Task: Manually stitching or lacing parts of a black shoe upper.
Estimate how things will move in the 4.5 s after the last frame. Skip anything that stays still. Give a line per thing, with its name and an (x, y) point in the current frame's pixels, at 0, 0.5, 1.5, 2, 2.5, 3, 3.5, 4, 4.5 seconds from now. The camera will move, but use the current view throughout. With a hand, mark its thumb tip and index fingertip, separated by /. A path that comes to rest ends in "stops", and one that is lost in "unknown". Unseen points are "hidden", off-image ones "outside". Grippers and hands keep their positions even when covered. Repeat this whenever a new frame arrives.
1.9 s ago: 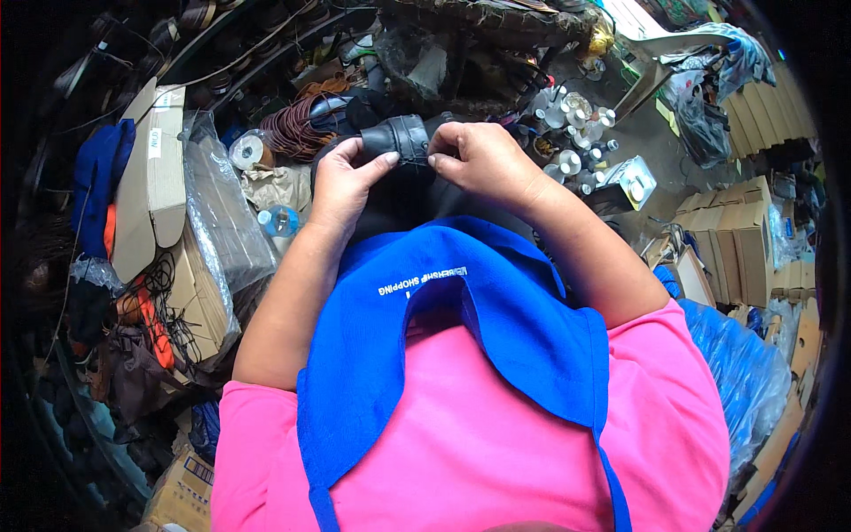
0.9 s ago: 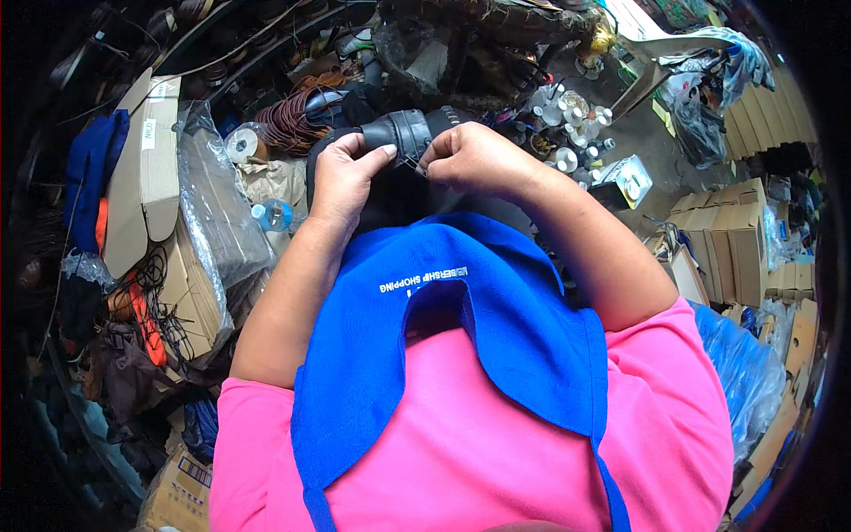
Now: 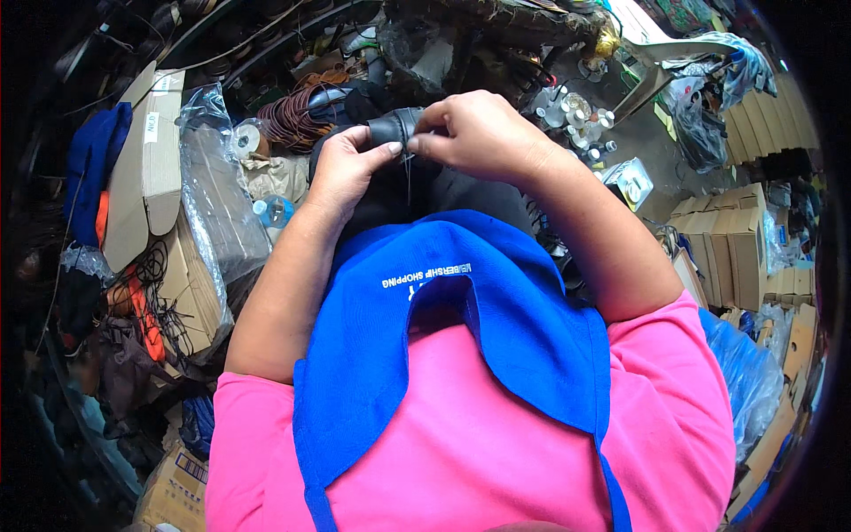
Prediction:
stitching needle with black thread: (408, 180) hidden hidden (425, 183) (458, 160) stops
right hand: (422, 152)/(427, 132) (415, 188)/(437, 170) (426, 188)/(438, 151) (448, 169)/(441, 155) (433, 134)/(432, 133) (419, 114)/(419, 111) (417, 111)/(417, 107) (411, 111)/(409, 104) (423, 132)/(417, 121)

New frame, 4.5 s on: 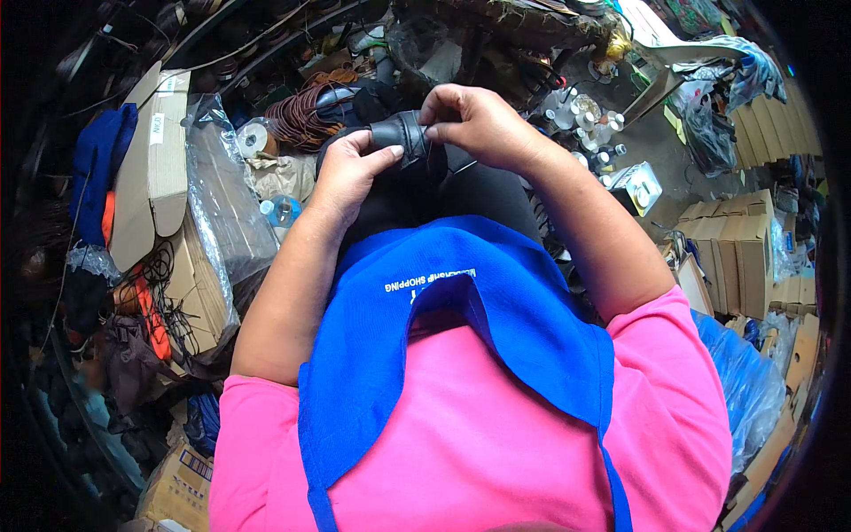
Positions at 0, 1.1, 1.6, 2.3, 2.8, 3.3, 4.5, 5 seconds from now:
left hand: (400, 150)/(402, 139) (400, 149)/(404, 138) (402, 150)/(402, 138) (402, 148)/(402, 137) (397, 148)/(393, 136) (423, 168)/(431, 156) (389, 151)/(386, 140) (390, 155)/(391, 140)
right hand: (430, 136)/(424, 125) (421, 120)/(418, 113) (416, 142)/(415, 135) (414, 131)/(416, 130) (406, 124)/(408, 122) stops

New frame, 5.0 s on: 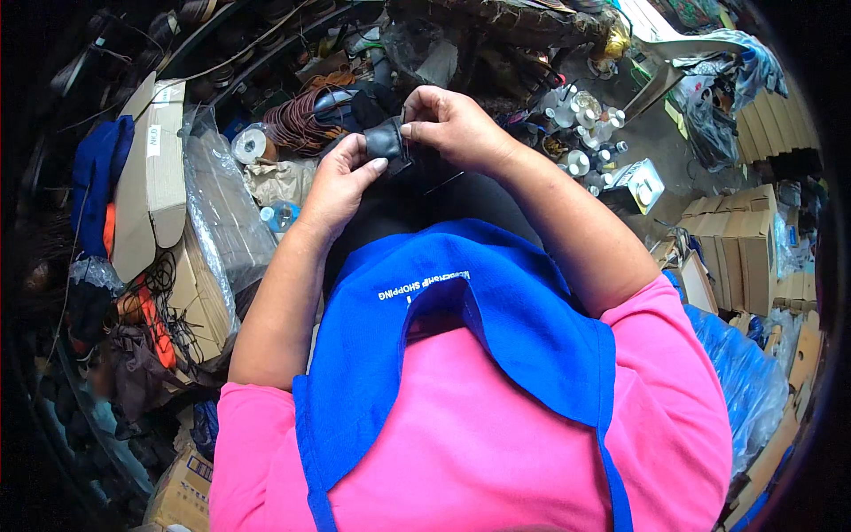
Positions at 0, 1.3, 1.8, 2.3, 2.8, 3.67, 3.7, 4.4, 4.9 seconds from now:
black leather shoe upper: (386, 140) (389, 136) (391, 136) (388, 136) (398, 137) (402, 144) (403, 144) (412, 149) (412, 156)
left hand: (387, 161)/(388, 146) (412, 176)/(403, 175) (404, 184)/(397, 183) (403, 186)/(397, 182) (382, 156)/(365, 137) (381, 171)/(387, 150) (378, 171)/(387, 151) (383, 174)/(396, 164) (395, 179)/(405, 169)
right hand: (405, 129)/(407, 121) (408, 122)/(412, 119) (410, 119)/(414, 113) (401, 117)/(406, 112) (429, 135)/(435, 130) (437, 163)/(434, 151) (439, 163)/(436, 150) (446, 136)/(445, 144) (429, 154)/(433, 166)

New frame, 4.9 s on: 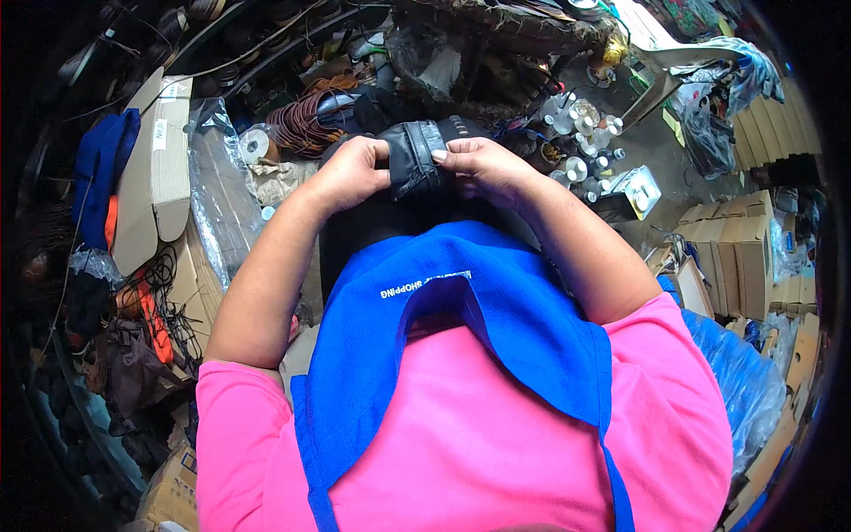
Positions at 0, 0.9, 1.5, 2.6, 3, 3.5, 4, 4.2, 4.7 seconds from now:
black leather shoe upper: (415, 158) (416, 155) (410, 151) (405, 144) (408, 141) (405, 147) (417, 153) (416, 153) (411, 148)
stitching needle with black thread: hidden (367, 179) (352, 151) hidden hidden hidden hidden (485, 156) hidden
left hand: (398, 180)/(407, 170) (340, 185)/(343, 177) (336, 132)/(348, 143) (393, 156)/(394, 154) (266, 200)/(268, 182) (188, 265)/(176, 253) (382, 170)/(399, 155) (379, 167)/(400, 162) (397, 157)/(405, 151)
right hand: (432, 156)/(435, 168) (431, 150)/(437, 163) (422, 165)/(418, 166) (426, 177)/(443, 165) (433, 166)/(447, 158) (431, 172)/(442, 160) (475, 180)/(475, 174) (497, 161)/(499, 157) (455, 144)/(445, 133)

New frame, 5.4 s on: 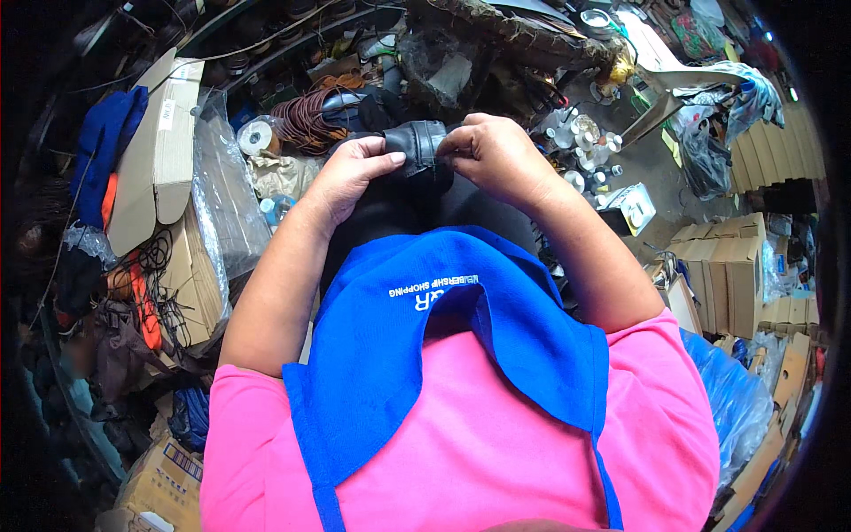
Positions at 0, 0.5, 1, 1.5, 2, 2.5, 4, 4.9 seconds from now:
left hand: (403, 158)/(413, 151) (386, 166)/(397, 154) (392, 160)/(397, 148) (380, 163)/(379, 154) (385, 170)/(395, 162) (341, 171)/(340, 168) (165, 261)/(153, 249) (390, 199)/(382, 199)
right hand: (454, 161)/(448, 150) (454, 161)/(449, 151) (436, 162)/(442, 157) (443, 136)/(451, 150) (437, 145)/(433, 160) (436, 145)/(430, 158) (431, 158)/(422, 156) (424, 165)/(418, 173)

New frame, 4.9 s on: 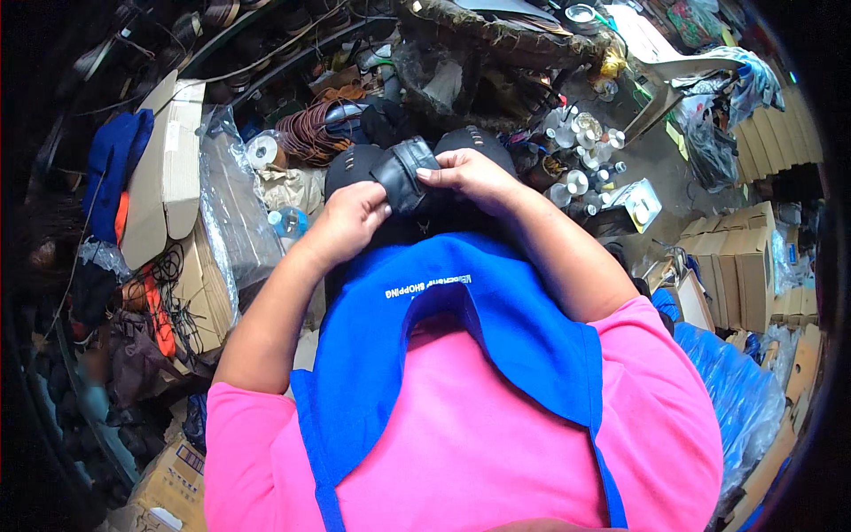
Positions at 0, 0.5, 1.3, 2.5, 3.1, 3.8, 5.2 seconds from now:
black leather shoe upper: (406, 174) (408, 178) (409, 182) (416, 173) (421, 169) (424, 171) (392, 197)
blue-handled scissors: hidden hidden hidden (534, 201) (456, 215) (433, 218) (542, 166)
left hand: (387, 211)/(379, 211) (382, 209)/(375, 205) (379, 209)/(376, 205) (384, 179)/(389, 177) (390, 180)/(393, 180) (395, 184)/(399, 185) (373, 217)/(384, 183)
right hand: (417, 176)/(413, 184) (414, 186)/(413, 185) (532, 103)/(550, 83) (557, 258)/(536, 228) (484, 221)/(478, 250) (438, 239)/(443, 247) (531, 192)/(541, 187)

